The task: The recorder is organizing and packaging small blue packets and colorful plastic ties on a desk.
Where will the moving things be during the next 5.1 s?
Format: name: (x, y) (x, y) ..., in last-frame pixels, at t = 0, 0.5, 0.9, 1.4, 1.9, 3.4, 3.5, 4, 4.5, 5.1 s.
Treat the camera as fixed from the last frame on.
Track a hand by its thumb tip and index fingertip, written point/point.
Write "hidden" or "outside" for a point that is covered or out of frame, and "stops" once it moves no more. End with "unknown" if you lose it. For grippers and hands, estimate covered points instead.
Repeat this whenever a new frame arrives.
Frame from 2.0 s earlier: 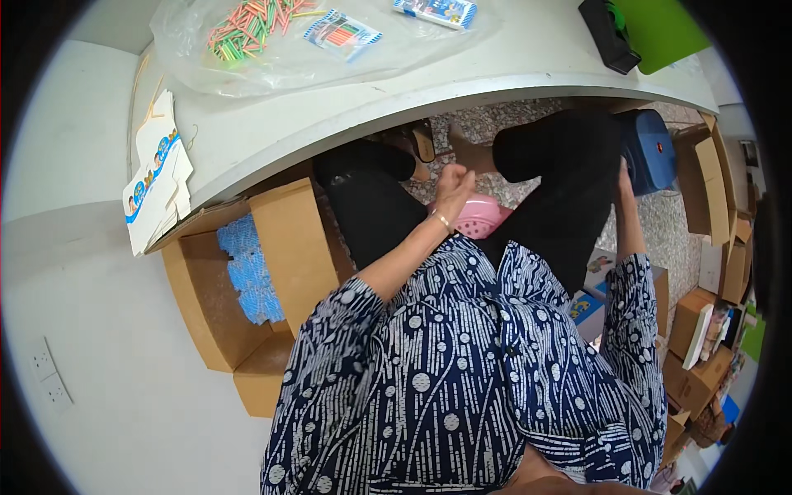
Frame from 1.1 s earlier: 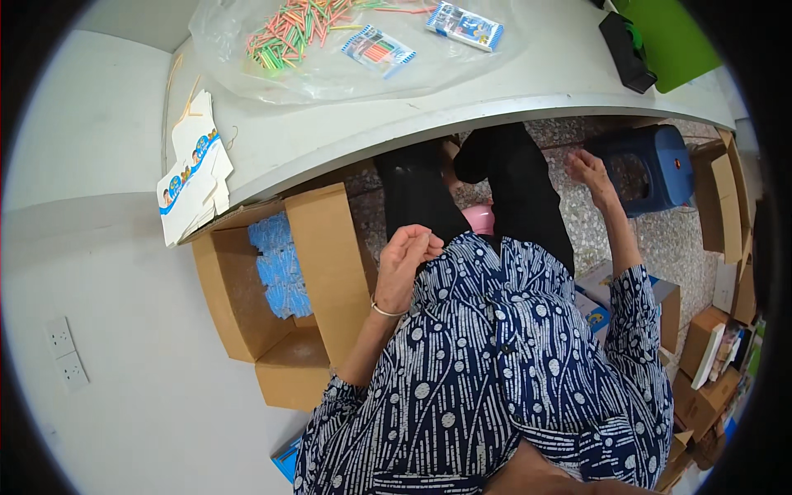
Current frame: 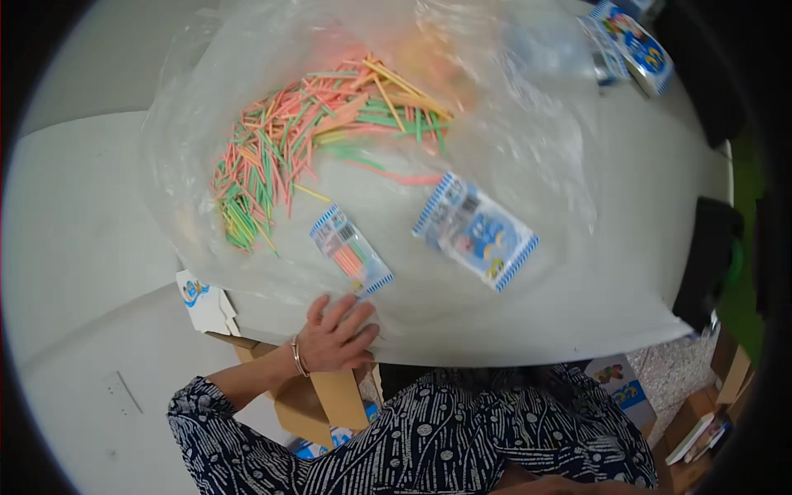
blue-edged clear packet: (476, 231) (476, 231) (476, 231) (466, 212) (469, 198) (430, 249) (427, 255) (428, 238) (425, 240) (421, 236)
left hand: (367, 353)/(368, 330) (372, 344)/(378, 319) (356, 306)/(350, 286) (365, 243)/(353, 221) (454, 215)/(433, 174) (413, 231)/(411, 216) (405, 231)/(401, 219) (225, 167)/(223, 165) (257, 202)/(242, 215) (246, 197)/(243, 199)
right hand: (543, 348)/(539, 331) (543, 309)/(539, 288) (507, 311)/(507, 289) (487, 228)/(496, 203) (485, 214)/(492, 193) (439, 247)/(444, 237) (429, 251)/(438, 246) (435, 232)/(456, 243) (433, 230)/(457, 239) (430, 225)/(452, 235)

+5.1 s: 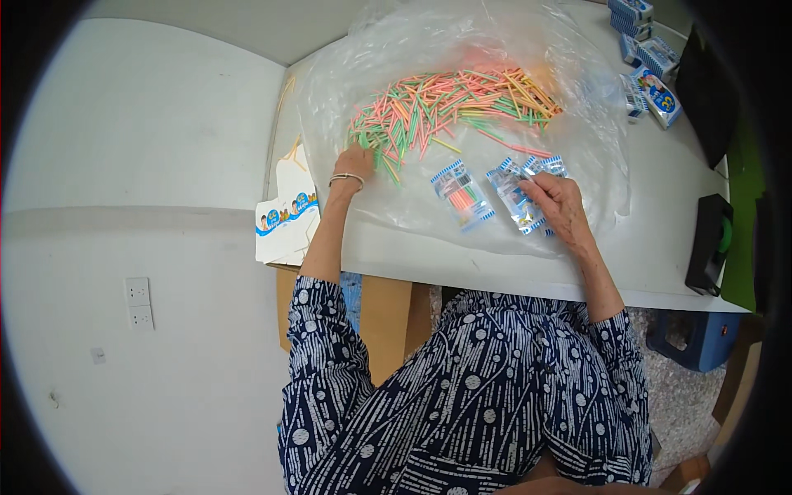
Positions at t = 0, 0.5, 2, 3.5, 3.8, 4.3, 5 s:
blue-edged clear packet: (516, 196) (518, 168) (496, 159) (483, 144) (474, 134) (473, 129) (482, 145)
bunch of green and yellow sticks: (364, 144) (378, 133) (440, 96) (456, 112) (474, 135) (475, 134) (485, 150)
left hand: (367, 151)/(359, 154) (380, 114)/(392, 118) (436, 76)/(460, 84) (471, 138)/(462, 107) (448, 117)/(430, 80) (445, 78)/(455, 74) (484, 139)/(477, 111)
right hand: (526, 185)/(537, 199) (525, 161)/(528, 179) (502, 151)/(496, 160) (490, 138)/(480, 136) (485, 126)/(474, 117) (483, 120)/(472, 111) (485, 161)/(484, 165)

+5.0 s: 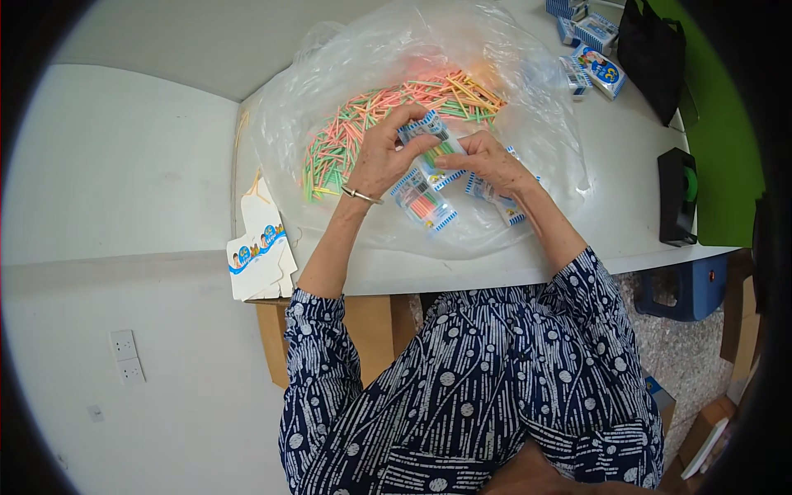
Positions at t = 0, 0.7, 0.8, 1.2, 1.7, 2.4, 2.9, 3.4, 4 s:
blue-edged clear packet: (433, 150) (420, 203) (422, 209) stops
blue-edged clear packet: (488, 187) (492, 177) (495, 176) (495, 163) (474, 192) (459, 186) (462, 169) (452, 103) (451, 106)
bunch of green and yellow sticks: (437, 153) (420, 208) stops
bunch of mostly pink sticks: hidden hidden hidden hidden hidden hidden (335, 127) (417, 122) (432, 127)
left hand: (434, 144)/(424, 118) (409, 202)/(395, 170) (423, 194)/(403, 160) (486, 177)/(474, 152) (457, 180)/(454, 171) (371, 138)/(347, 136) (346, 130)/(336, 131) (407, 104)/(422, 106) (424, 105)/(432, 111)
right hand: (439, 164)/(439, 168) (503, 166)/(509, 150) (506, 175)/(514, 158) (507, 168)/(511, 158) (479, 181)/(482, 177) (468, 180)/(482, 187) (471, 164)/(483, 179) (443, 110)/(428, 108) (452, 109)/(442, 102)

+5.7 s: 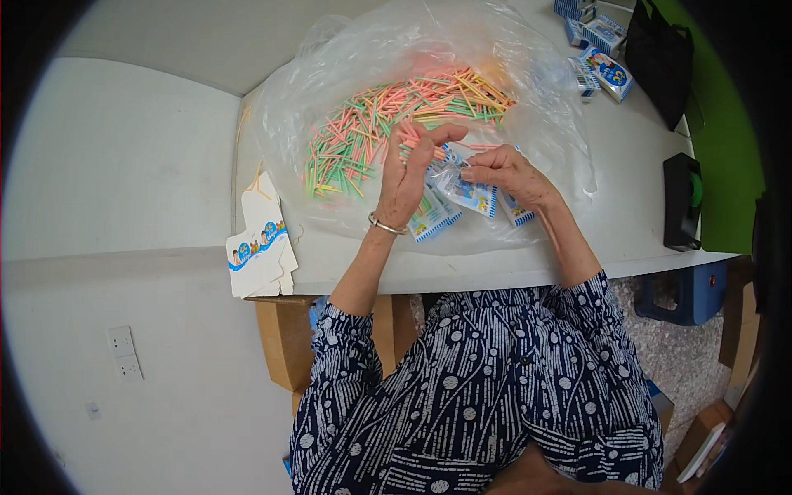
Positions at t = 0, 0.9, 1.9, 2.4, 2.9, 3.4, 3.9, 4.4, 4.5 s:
blue-edged clear packet: (468, 184) (471, 186) (454, 161) (453, 171) (451, 181) (412, 210) (395, 208) stops
blue-edged clear packet: (516, 208) (516, 208) (516, 208) (516, 208) (516, 208) (513, 185) (506, 176) (479, 187) (474, 186)
bunch of mostly pink sticks: (423, 141) (432, 147) (447, 160) (447, 175) (446, 183) (409, 213) (400, 210) stops
left hand: (428, 135)/(432, 135) (447, 166)/(444, 136) (434, 126)/(434, 107) (444, 154)/(436, 119) (444, 166)/(434, 130) (417, 189)/(406, 165) (496, 163)/(487, 145) (468, 170)/(468, 163) (462, 173)/(461, 167)
right hand: (465, 175)/(459, 182) (467, 177)/(455, 176) (454, 146)/(440, 149) (451, 169)/(444, 173) (449, 192)/(443, 189) (525, 184)/(536, 168) (524, 178)/(527, 161) (488, 179)/(483, 176) (482, 181)/(478, 180)

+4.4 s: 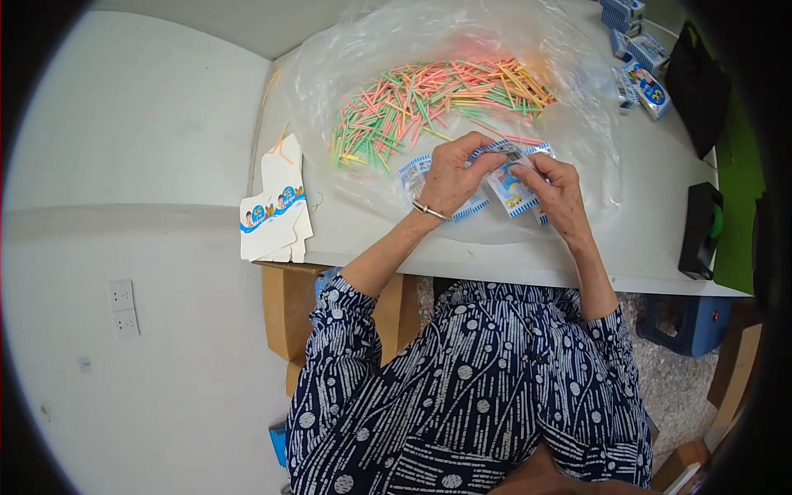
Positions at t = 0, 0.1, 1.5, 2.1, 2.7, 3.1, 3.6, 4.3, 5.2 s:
blue-edged clear packet: (507, 178) (502, 176) (502, 166) (492, 88) (441, 55) (490, 67) (492, 133) (494, 145) (497, 151)
bunch of green and pink sticks: hidden hidden (347, 115) (423, 96) (454, 114) (431, 84) (433, 64) (431, 70) (453, 93)
left hand: (499, 160)/(499, 153) (492, 161)/(492, 156) (354, 121)/(345, 119) (425, 87)/(437, 97) (467, 87)/(476, 92) (444, 78)/(452, 86) (438, 51)/(453, 62) (430, 54)/(453, 63) (465, 87)/(488, 106)
right hand: (517, 172)/(513, 168) (511, 173)/(507, 171) (508, 163)/(511, 178) (487, 91)/(475, 90) (445, 59)/(440, 68) (497, 70)/(489, 75) (496, 131)/(488, 137) (493, 149)/(483, 153) (494, 149)/(485, 154)

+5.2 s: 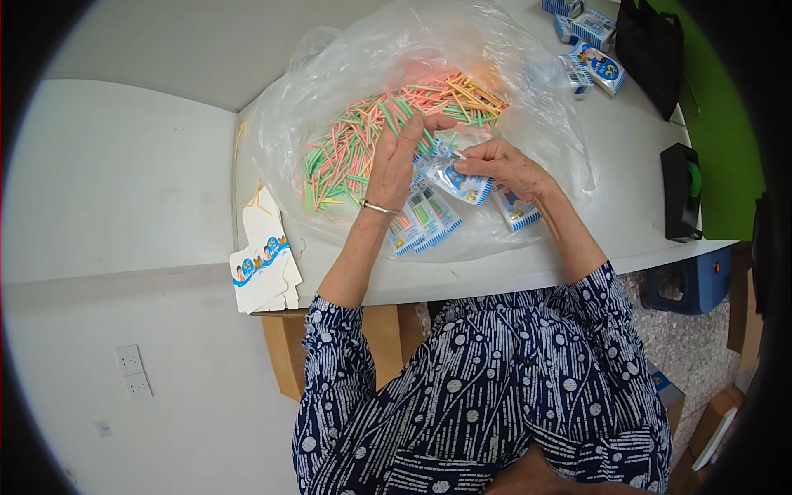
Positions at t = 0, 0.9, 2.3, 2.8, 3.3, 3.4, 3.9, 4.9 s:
blue-edged clear packet: (455, 173) (462, 176) (423, 135) (427, 138) (439, 160) (442, 167) (420, 211) (428, 224)
blue-edged clear packet: (516, 207) (516, 207) (516, 207) (516, 207) (516, 207) (516, 207) (509, 190) (484, 193)
bunch of green and pink sticks: (406, 123) (410, 128) (418, 126) (430, 145) (441, 165) (443, 172) (423, 214) hidden
left hand: (415, 115)/(443, 127) (428, 128)/(455, 132) (407, 122)/(394, 91) (415, 127)/(409, 106) (437, 147)/(428, 116) (440, 154)/(432, 124) (397, 208)/(391, 181) (463, 179)/(462, 169)
right hand: (457, 168)/(450, 174) (464, 174)/(453, 176) (433, 130)/(420, 122) (443, 137)/(427, 125) (444, 172)/(445, 177) (445, 180)/(447, 187) (509, 184)/(521, 169) (490, 190)/(490, 182)

